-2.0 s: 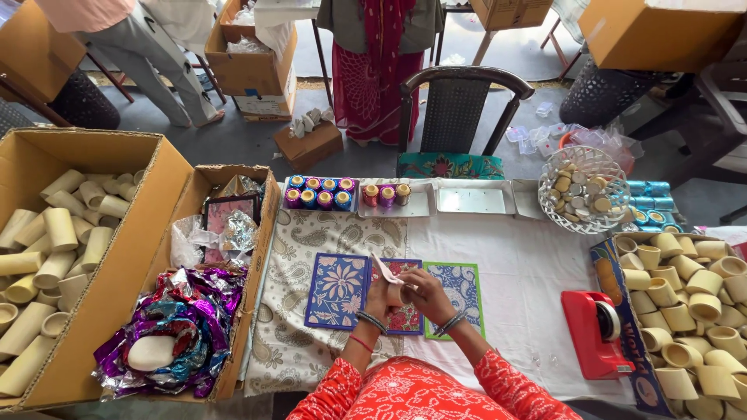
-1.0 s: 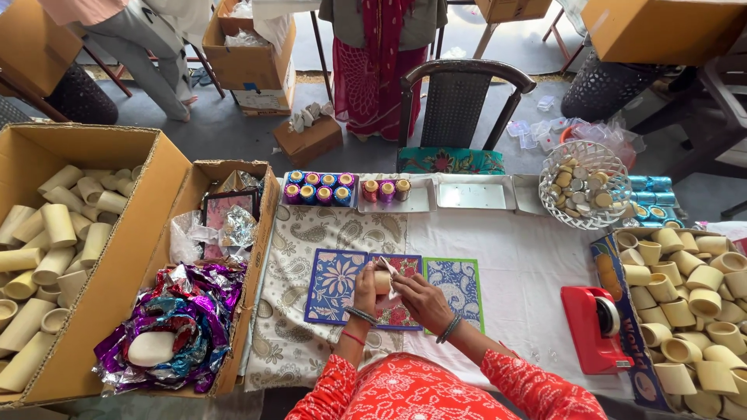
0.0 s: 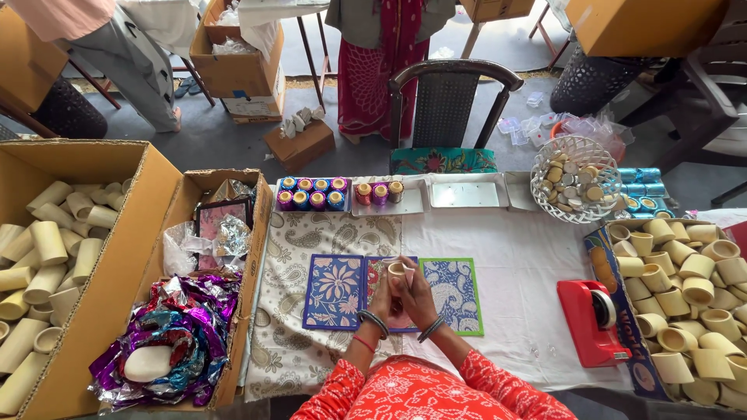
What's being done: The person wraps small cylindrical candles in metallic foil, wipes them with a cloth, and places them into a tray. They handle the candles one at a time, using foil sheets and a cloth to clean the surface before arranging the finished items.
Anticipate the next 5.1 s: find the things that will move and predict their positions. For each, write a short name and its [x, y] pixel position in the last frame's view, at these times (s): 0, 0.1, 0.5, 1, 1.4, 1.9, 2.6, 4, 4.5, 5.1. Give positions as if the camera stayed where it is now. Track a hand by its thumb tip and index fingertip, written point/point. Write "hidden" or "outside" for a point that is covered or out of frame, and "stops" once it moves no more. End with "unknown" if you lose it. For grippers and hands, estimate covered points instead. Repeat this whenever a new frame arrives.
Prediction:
small beige cylindrical candle: [397, 274] [396, 272] [401, 276] [398, 277] [400, 257] [399, 260] [405, 269] [409, 240] [410, 256] [409, 260]
pale pink wiping cloth: [409, 278] [400, 272] [409, 276] [407, 274] [414, 264] [416, 285] [423, 270] [415, 271] [440, 274] [424, 284]
left hand: [381, 270]/[397, 268] [381, 267]/[400, 277] [394, 271]/[406, 273] [392, 260]/[402, 259] [411, 259]/[402, 252] [412, 263]/[390, 249] [419, 283]/[405, 239] [412, 247]/[404, 224] [419, 267]/[407, 241] [414, 275]/[407, 246]
right hand: [394, 277]/[401, 255] [392, 279]/[401, 251] [399, 283]/[403, 257] [392, 291]/[406, 256] [401, 274]/[408, 241] [398, 278]/[406, 253] [420, 253]/[409, 250] [426, 230]/[409, 238] [429, 244]/[431, 240] [420, 266]/[418, 258]

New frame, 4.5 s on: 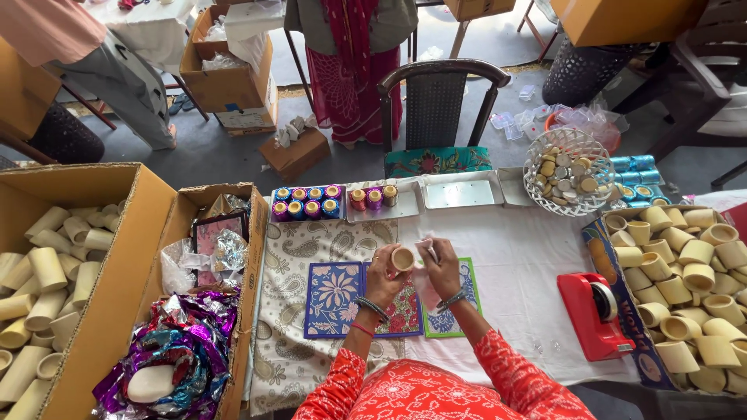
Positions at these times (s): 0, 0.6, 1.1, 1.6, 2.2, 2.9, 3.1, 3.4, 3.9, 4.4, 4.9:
small beige cylindrical candle: [402, 260] [401, 264] [401, 290] [401, 280] [410, 273] [388, 277] [389, 282] [390, 281] [384, 276] stops
pale pink wiping cloth: [430, 278] [413, 289] [406, 322] [401, 281] [407, 312] [496, 297] [503, 316] [510, 318] [465, 294] stops
left hand: [412, 269]/[399, 244] [408, 278]/[398, 249] [401, 277]/[401, 252] [407, 292]/[400, 264] [407, 271]/[414, 261] [399, 288]/[387, 270] [397, 288]/[387, 269] [392, 287]/[386, 264] [376, 327]/[364, 317] [284, 312]/[280, 304] [139, 350]/[138, 345]
right hand: [421, 246]/[423, 242] [413, 269]/[410, 262] [413, 265]/[411, 258] [407, 283]/[406, 279] [424, 252]/[413, 247] [487, 270]/[491, 269] [495, 292]/[499, 286] [505, 295]/[509, 291] [467, 274]/[473, 255] [414, 296]/[422, 276] [337, 275]/[335, 263]

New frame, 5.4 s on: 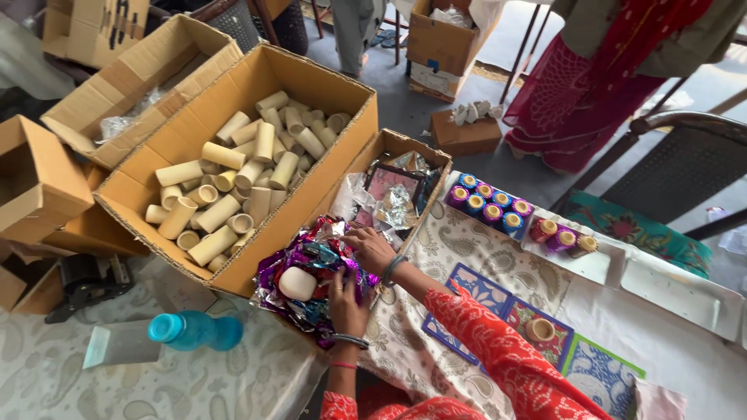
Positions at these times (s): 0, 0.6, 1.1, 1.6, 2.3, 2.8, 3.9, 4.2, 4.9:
blue and silver foil sheet: hidden hidden hidden hidden [382, 213] [394, 232] [455, 274] [453, 271] [463, 286]
left hand: [367, 288]/[352, 272] [375, 299]/[365, 281] [378, 298]/[368, 280] [384, 298]/[368, 276] [380, 275]/[356, 255] [375, 266]/[356, 252] [441, 281]/[444, 286] [437, 279]/[440, 290] [449, 280]/[447, 296]
right hand: [358, 253]/[340, 238] [334, 272]/[325, 245] [359, 255]/[357, 251] [346, 262]/[341, 246] [415, 216]/[410, 214] [425, 231]/[422, 229] [480, 263]/[477, 265] [495, 279]/[508, 266] [466, 309]/[471, 309]

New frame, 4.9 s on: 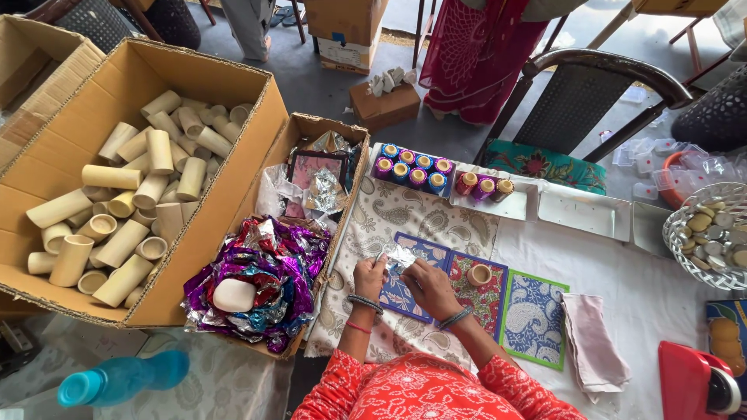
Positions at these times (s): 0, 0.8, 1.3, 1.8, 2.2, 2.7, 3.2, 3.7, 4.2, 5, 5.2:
small beige cylindrical candle: [479, 275] [479, 275] [479, 275] [479, 275] [479, 275] [479, 275] [479, 275] [479, 275] [481, 280] [495, 317] [497, 317]
blue and silver foil sheet: [397, 258] [414, 262] [456, 270] [481, 306] [505, 317] [511, 314] [479, 314] [465, 315] [449, 309] [487, 314] [484, 301]
left hand: [385, 254]/[387, 270] [402, 265]/[399, 256] [401, 267]/[399, 265] [471, 322]/[469, 313] [468, 314]/[456, 296] [511, 348]/[470, 295] [466, 324]/[460, 310] [451, 325]/[445, 316] [440, 323]/[435, 316] [473, 306]/[468, 298] [468, 295]/[468, 281]
right hand: [401, 279]/[407, 278] [429, 261]/[440, 251] [485, 262]/[479, 267] [509, 293]/[507, 302] [533, 304]/[531, 309] [534, 307]/[538, 315] [523, 308]/[520, 311] [489, 317]/[489, 312] [481, 292]/[483, 267] [506, 328]/[492, 304] [505, 327]/[490, 305]

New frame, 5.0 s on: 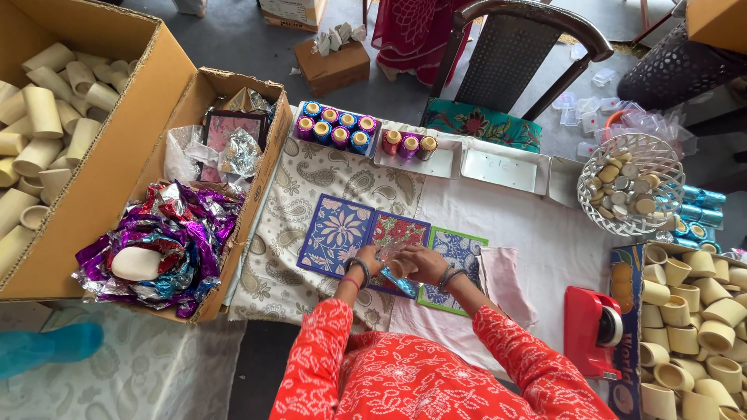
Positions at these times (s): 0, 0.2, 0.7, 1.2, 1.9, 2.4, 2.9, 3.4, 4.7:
blue and silver foil sheet: [396, 266] [396, 255] [399, 243] [389, 258] [386, 243] [385, 241] [399, 247] [401, 253] [401, 256]
left hand: [387, 260]/[385, 253] [387, 250]/[389, 236] [385, 231]/[378, 222] [385, 267]/[378, 253] [403, 268]/[392, 248] [400, 267]/[392, 248] [397, 266]/[391, 250] [396, 266]/[394, 246] [399, 263]/[399, 247]
right hand: [407, 277]/[394, 256] [409, 277]/[394, 257] [407, 274]/[392, 253] [406, 270]/[398, 248] [413, 257]/[395, 241] [402, 232]/[386, 214] [413, 254]/[409, 250] [408, 264]/[409, 257] [413, 267]/[408, 262]

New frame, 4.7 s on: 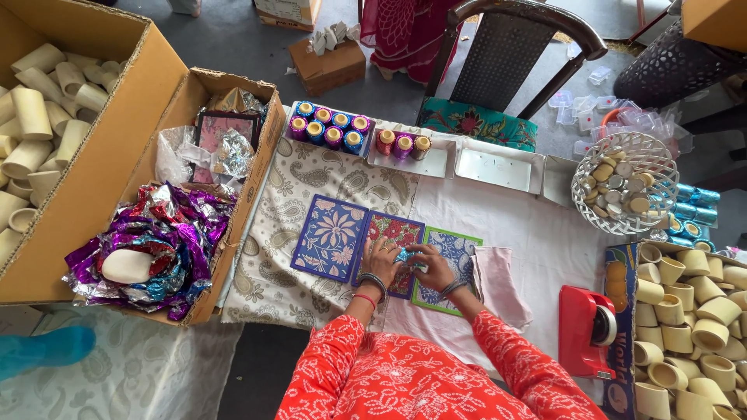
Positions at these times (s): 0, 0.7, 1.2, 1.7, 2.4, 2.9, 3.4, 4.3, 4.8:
right hand: [415, 267]/[410, 262] [408, 274]/[406, 263] [412, 256]/[413, 252] [405, 241]/[409, 238] [404, 243]/[408, 241] [408, 246]/[411, 239] [418, 255]/[415, 251] [411, 257]/[416, 252] [411, 258]/[412, 255]

